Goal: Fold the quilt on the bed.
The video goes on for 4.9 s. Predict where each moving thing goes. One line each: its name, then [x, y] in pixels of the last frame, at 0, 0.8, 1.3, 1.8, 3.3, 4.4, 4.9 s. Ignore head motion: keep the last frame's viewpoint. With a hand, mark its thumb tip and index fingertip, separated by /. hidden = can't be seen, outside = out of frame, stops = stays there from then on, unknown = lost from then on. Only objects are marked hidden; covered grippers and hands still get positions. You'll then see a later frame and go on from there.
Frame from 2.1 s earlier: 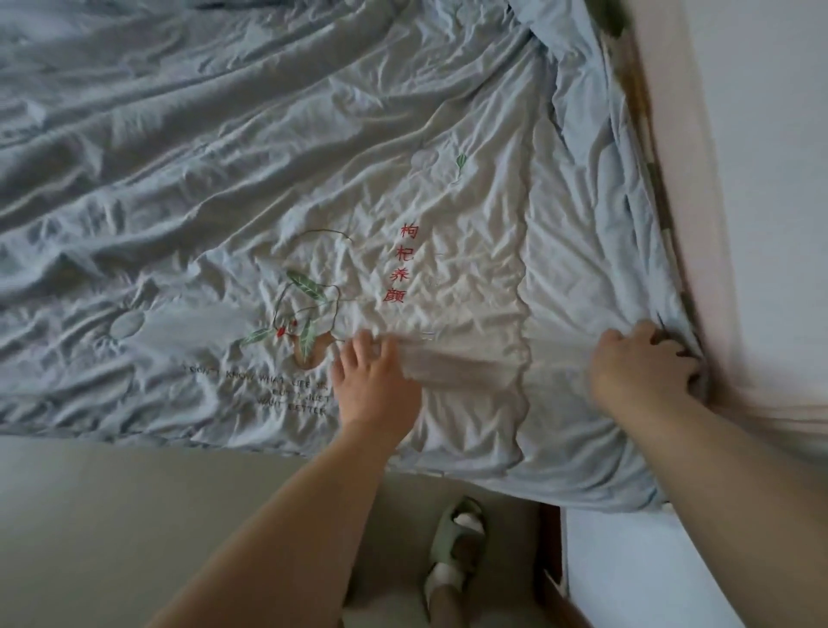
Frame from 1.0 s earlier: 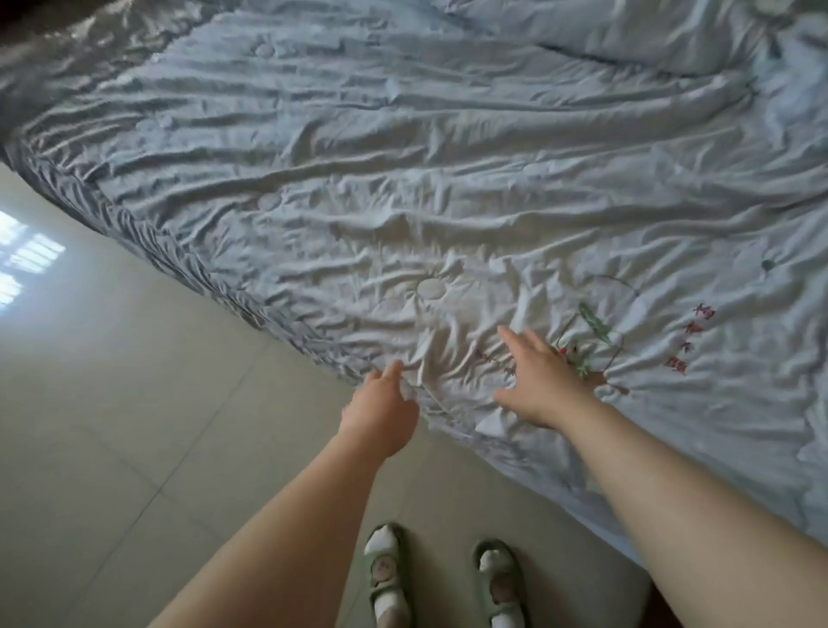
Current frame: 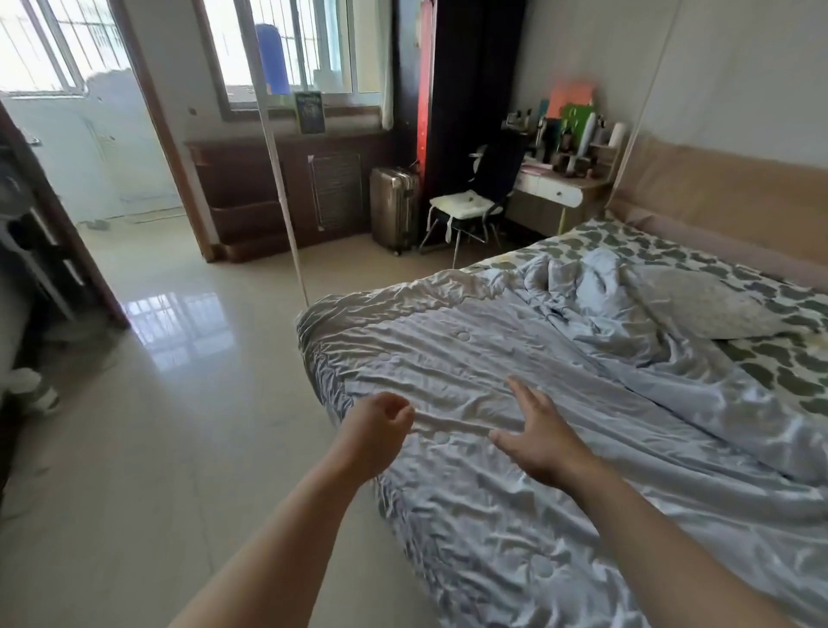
light grey quilt: [569, 414] [569, 414] [569, 414] [569, 414] [569, 414] [569, 414] [430, 301]
left hand: [408, 412]/[397, 434] [215, 274]/[221, 281] [210, 221]/[215, 228] [220, 185]/[221, 191] [387, 195]/[386, 201] [391, 290]/[397, 301] [397, 299]/[398, 302]
right hand: [488, 429]/[503, 372] [268, 271]/[290, 249] [247, 225]/[264, 217] [240, 196]/[259, 193] [366, 209]/[373, 217] [361, 290]/[365, 302] [350, 302]/[342, 310]

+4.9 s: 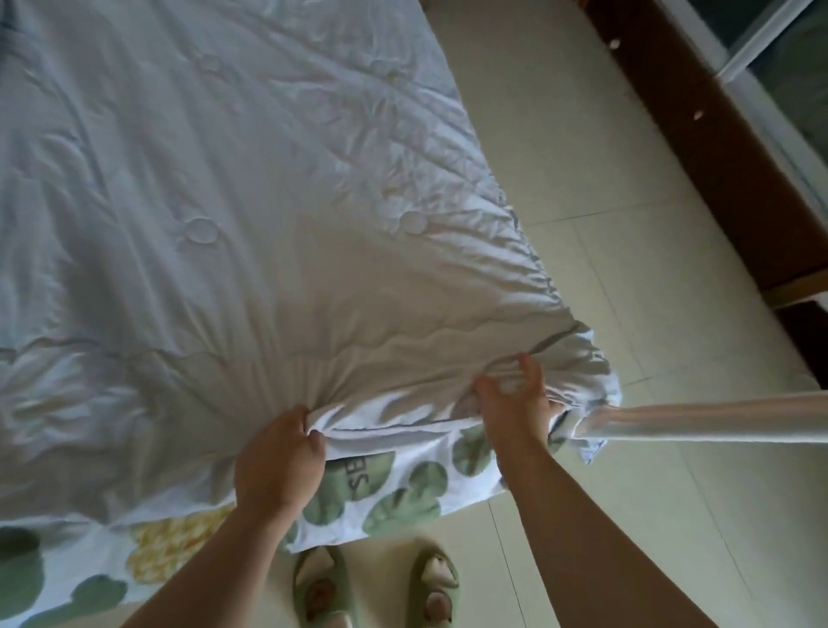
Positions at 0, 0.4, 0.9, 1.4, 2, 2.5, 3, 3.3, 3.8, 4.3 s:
light grey quilt: [246, 233] [247, 226] [226, 254] [136, 266] outside outside outside outside outside outside
left hand: [306, 425]/[307, 424] [425, 419]/[418, 408] [345, 509]/[346, 451] outside outside outside outside outside outside outside
right hand: [484, 376]/[509, 352] [594, 339]/[638, 312] [369, 462]/[384, 389] [187, 481]/[185, 419] [102, 523]/[108, 516] outside outside outside outside outside

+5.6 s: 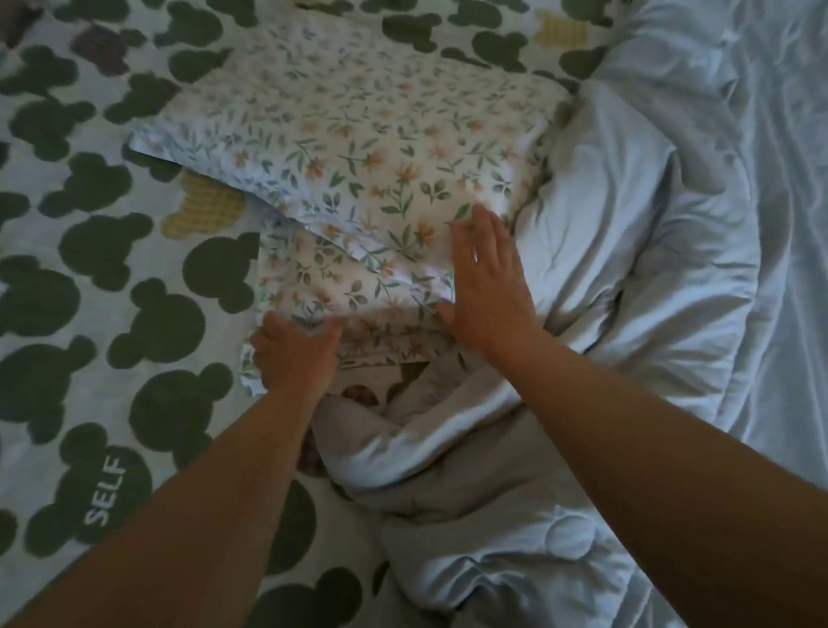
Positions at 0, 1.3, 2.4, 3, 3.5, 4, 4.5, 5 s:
light grey quilt: [660, 324] [660, 324] [660, 324] [660, 324] [660, 324] [660, 324] [660, 324] [702, 534]
floral pillow: [369, 136] [288, 114] hidden hidden outside stops
floral pillow: [349, 298] [401, 309] [367, 23] outside [758, 272] stops
left hand: [333, 314]/[273, 313] [294, 201]/[245, 218] unknown
right hand: [447, 294]/[459, 216] [441, 189]/[439, 149] unknown

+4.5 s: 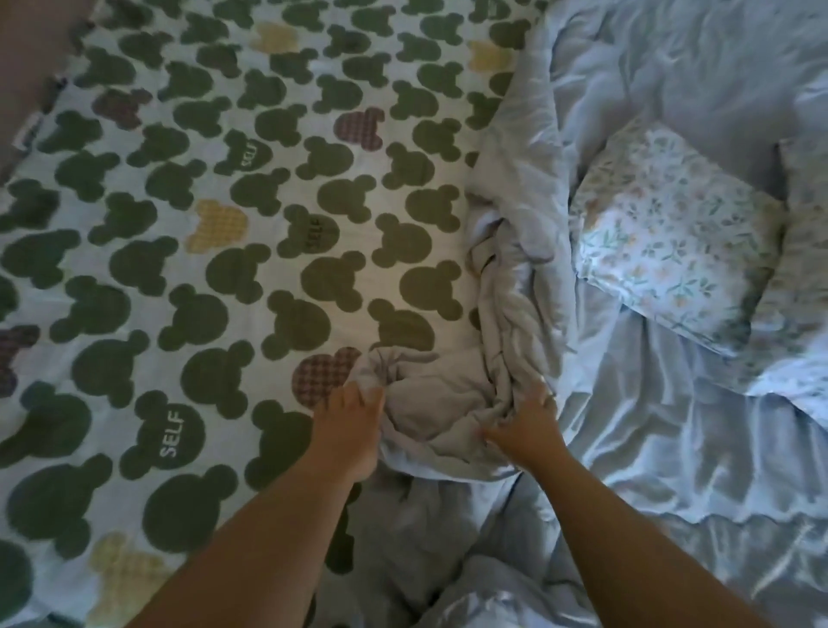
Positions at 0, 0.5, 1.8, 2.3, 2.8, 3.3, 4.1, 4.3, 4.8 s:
light grey quilt: [621, 388] [588, 414] [370, 369] [428, 399] [418, 425] [378, 410] [302, 349] [236, 364] [200, 374]
left hand: [378, 436]/[381, 380] [413, 426]/[423, 400] [185, 428]/[193, 454] [259, 456]/[255, 453] [218, 520]/[214, 520] [190, 471]/[190, 477] [161, 391]/[185, 400] [39, 471]/[41, 479] [67, 443]/[70, 428]
right hand: [474, 426]/[540, 379] [474, 454]/[528, 400] [249, 468]/[285, 455] [362, 532]/[361, 520] [411, 611]/[416, 572] [337, 528]/[349, 522] [208, 365]/[224, 373] [140, 406]/[156, 385] [140, 390]/[145, 345]

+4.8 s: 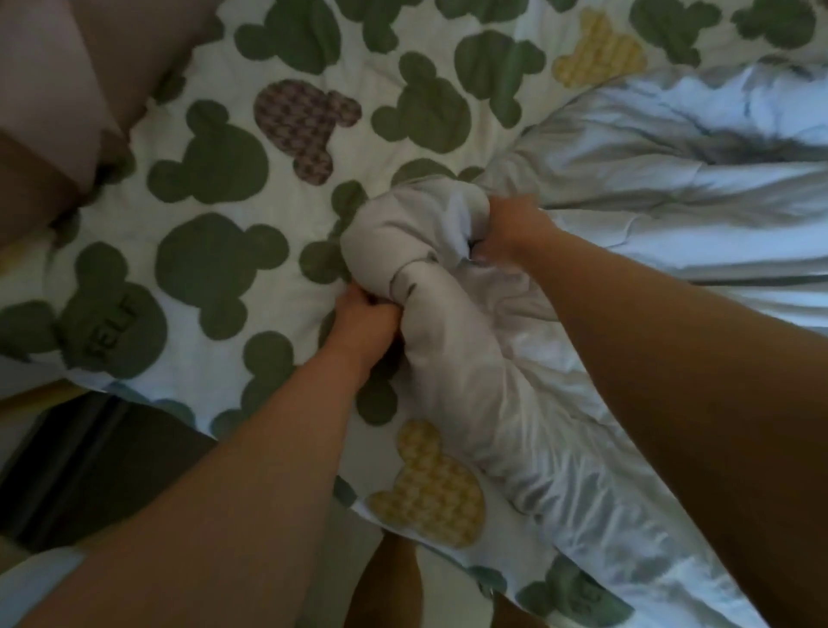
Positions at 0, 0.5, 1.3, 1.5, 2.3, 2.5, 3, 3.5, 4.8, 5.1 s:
light grey quilt: [595, 272] [540, 373] [623, 363] [628, 362] [516, 275] [500, 278] [608, 238] [617, 206] [626, 123] [646, 109]
left hand: [406, 286]/[398, 264] [223, 366]/[189, 379] [289, 500]/[241, 516] [310, 436]/[224, 414] [340, 183]/[320, 205] [330, 199]/[311, 205] [487, 164]/[426, 93] [487, 178]/[422, 101] [538, 46]/[521, 3] [527, 50]/[513, 3]
right hand: [474, 251]/[487, 193] [413, 225]/[427, 172] [506, 416]/[499, 390] [536, 309]/[529, 273] [483, 33]/[477, 18] [437, 93]/[436, 75] [642, 53]/[629, 20] [645, 46]/[657, 42] [561, 93]/[577, 54] [561, 96]/[576, 56]

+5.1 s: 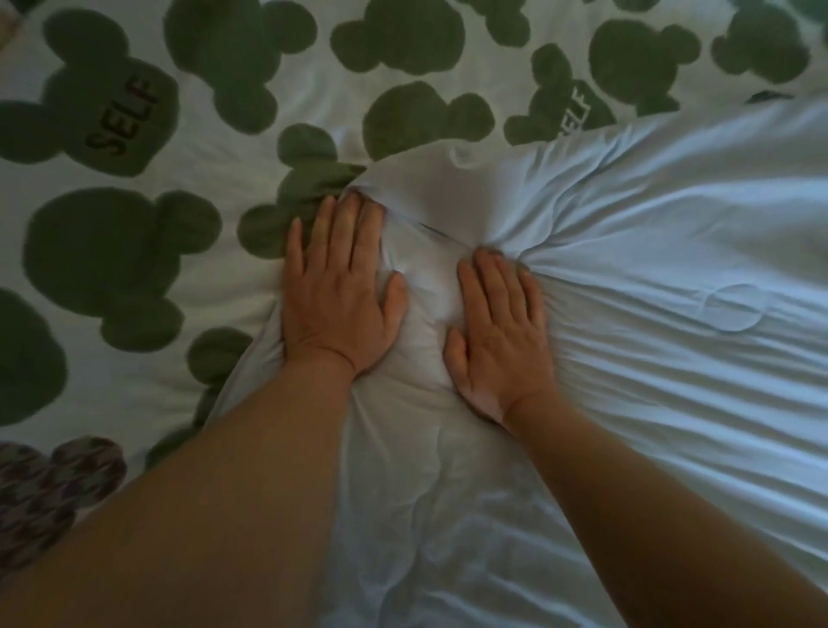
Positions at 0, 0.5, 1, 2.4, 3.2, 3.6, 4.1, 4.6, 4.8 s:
light grey quilt: [569, 375] [593, 387] [601, 396] [562, 288] [619, 236] [615, 189] [608, 197] [612, 202] [612, 217]
left hand: [395, 275]/[366, 205] [387, 270]/[359, 202] [390, 266]/[361, 203] [415, 226]/[359, 152] [459, 125]/[432, 56] [457, 124]/[428, 56] [454, 128]/[429, 62] stops
right hand: [453, 330]/[469, 265] [559, 213]/[547, 212] [563, 274]/[527, 249] [502, 200]/[528, 146] [584, 62]/[612, 19] [591, 69]/[612, 76] [584, 78]/[600, 91] stops

